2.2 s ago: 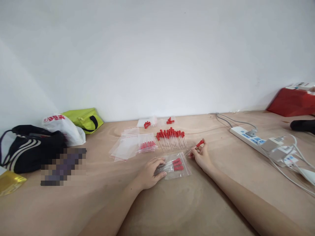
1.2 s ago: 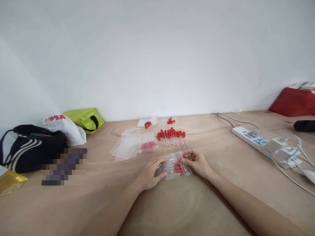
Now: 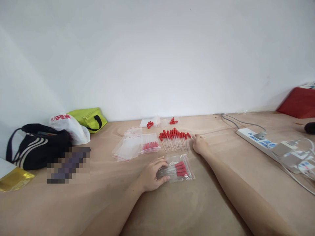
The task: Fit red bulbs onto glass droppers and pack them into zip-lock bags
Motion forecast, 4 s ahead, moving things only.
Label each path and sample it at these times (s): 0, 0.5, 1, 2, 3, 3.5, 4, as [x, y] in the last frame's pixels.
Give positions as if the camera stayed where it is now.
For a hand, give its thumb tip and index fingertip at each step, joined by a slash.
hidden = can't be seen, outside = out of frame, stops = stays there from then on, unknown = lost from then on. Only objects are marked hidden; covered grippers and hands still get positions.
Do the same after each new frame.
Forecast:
clear zip-lock bag: [176, 168] [176, 169] [176, 168] [176, 167] [203, 140] [201, 141] [204, 141]
clear zip-lock bag: [128, 147] [128, 147] [128, 147] [128, 147] [128, 145] [132, 145] [171, 169]
glass dropper with red bulb: [192, 138] [202, 149] [190, 154] [173, 162] hidden hidden hidden
left hand: [168, 178]/[169, 168] [168, 178]/[170, 166] [168, 178]/[170, 164] [168, 177]/[172, 164] [129, 151]/[126, 149] [132, 146]/[137, 141] [171, 182]/[175, 170]
right hand: [194, 141]/[194, 136] [198, 148]/[209, 139] [194, 150]/[195, 149] [182, 153]/[182, 156] [207, 140]/[207, 140] [205, 143]/[207, 141] [190, 142]/[188, 140]

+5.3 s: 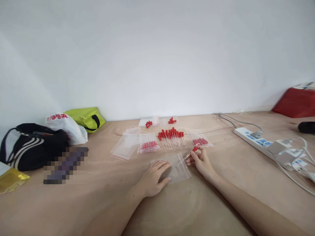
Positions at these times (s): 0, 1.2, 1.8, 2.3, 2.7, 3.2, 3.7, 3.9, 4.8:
glass dropper with red bulb: [190, 154] [179, 167] [177, 169] stops
glass dropper with red bulb: hidden hidden hidden [186, 136] [201, 151] [185, 159] [181, 162] [179, 162] [176, 167]
left hand: [169, 179]/[174, 166] [167, 179]/[170, 166] [167, 175]/[169, 172] [166, 178]/[166, 174] [165, 177]/[164, 175] [166, 177]/[168, 165] [166, 177]/[168, 165] [166, 177]/[169, 165] [166, 177]/[168, 169]
right hand: [190, 151]/[194, 148] [185, 166]/[187, 164] [189, 143]/[188, 141] [183, 136]/[185, 130] [198, 149]/[204, 139] [188, 158]/[189, 156] [185, 161]/[186, 161] [184, 160]/[184, 160] [187, 142]/[187, 140]

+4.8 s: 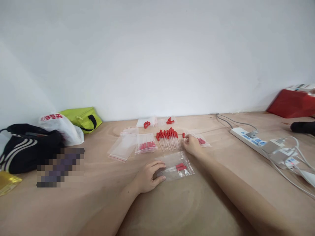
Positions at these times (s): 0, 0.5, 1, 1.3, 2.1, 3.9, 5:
glass dropper with red bulb: [184, 139] [192, 141] [191, 152] [182, 159] [175, 163] hidden hidden
glass dropper with red bulb: hidden hidden hidden hidden hidden [183, 136] [184, 158]
left hand: [164, 178]/[166, 170] [163, 177]/[162, 174] [163, 178]/[164, 171] [166, 181]/[166, 164] [162, 175]/[165, 163] [164, 177]/[166, 166] [164, 176]/[165, 163]
right hand: [185, 142]/[185, 140] [190, 140]/[194, 130] [191, 148]/[197, 146] [186, 155]/[189, 155] [183, 160]/[183, 164] [184, 142]/[183, 134] [186, 156]/[186, 155]

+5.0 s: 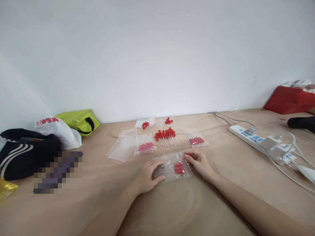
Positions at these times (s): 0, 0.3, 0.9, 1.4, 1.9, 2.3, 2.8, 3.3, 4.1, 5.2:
glass dropper with red bulb: [183, 157] [179, 161] [171, 163] hidden hidden hidden hidden hidden hidden hidden
glass dropper with red bulb: hidden hidden hidden [176, 139] [180, 140] [194, 148] [187, 152] [176, 159] [172, 160] hidden
left hand: [163, 177]/[165, 163] [163, 177]/[165, 164] [163, 177]/[165, 164] [163, 178]/[166, 167] [163, 178]/[167, 167] [163, 177]/[167, 167] [162, 177]/[163, 157] [162, 177]/[162, 155] [162, 177]/[163, 157] [163, 178]/[164, 160]
right hand: [185, 155]/[185, 154] [183, 157]/[188, 153] [181, 159]/[179, 160] [177, 141]/[177, 138] [181, 142]/[180, 141] [190, 149]/[198, 136] [187, 147]/[191, 145] [179, 156]/[182, 156] [181, 152]/[180, 158] [177, 159]/[181, 161]

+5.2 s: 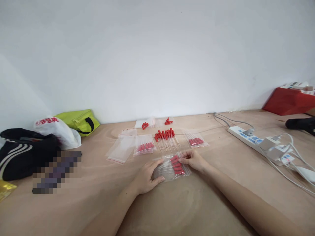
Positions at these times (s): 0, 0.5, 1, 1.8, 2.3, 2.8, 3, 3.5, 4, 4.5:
clear zip-lock bag: [172, 167] [192, 140] [198, 139] stops
clear zip-lock bag: [121, 150] [121, 150] [121, 148] [162, 163] [162, 173] [167, 173] [163, 172] [161, 172] [161, 169] [161, 169]
glass dropper with red bulb: hidden hidden hidden [176, 138] [180, 141] [185, 139] [195, 146] [186, 152] [189, 161] [182, 162]
left hand: [162, 178]/[164, 161] [132, 151]/[129, 146] [122, 154]/[124, 154] [159, 170]/[162, 165] [161, 176]/[158, 176] [162, 178]/[167, 167] [167, 177]/[160, 168] [167, 182]/[169, 168] [167, 178]/[166, 165] [166, 176]/[166, 165]
right hand: [177, 160]/[180, 161] [200, 138]/[201, 141] [207, 139]/[211, 138] [180, 143]/[179, 144] [185, 147]/[183, 148] [198, 136]/[197, 142] [199, 135]/[200, 140] [184, 152]/[183, 158] [189, 164]/[186, 161] [184, 165]/[179, 163]

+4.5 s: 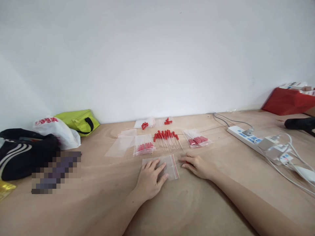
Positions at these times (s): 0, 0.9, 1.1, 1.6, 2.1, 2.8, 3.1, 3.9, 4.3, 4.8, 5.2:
clear zip-lock bag: [160, 168] [161, 166] [162, 166] [165, 166] [168, 167] [169, 166] [169, 165] stops
glass dropper with red bulb: [181, 162] [171, 166] [170, 167] [173, 164] [176, 164] [172, 162] [171, 164] stops
glass dropper with red bulb: hidden hidden hidden hidden hidden [179, 142] [179, 142] [179, 140] [194, 147] [193, 150] [185, 154]
left hand: [166, 176]/[166, 164] [166, 174]/[169, 164] [166, 174]/[168, 164] [160, 174]/[164, 165] stops
right hand: [184, 165]/[178, 163] [177, 166]/[177, 164] [177, 165]/[177, 164] [178, 162]/[179, 160] [179, 171]/[184, 160] [181, 164]/[180, 155] [184, 165]/[180, 152] [180, 144]/[179, 137] [191, 148]/[199, 135] [190, 148]/[198, 141] [187, 150]/[190, 149]

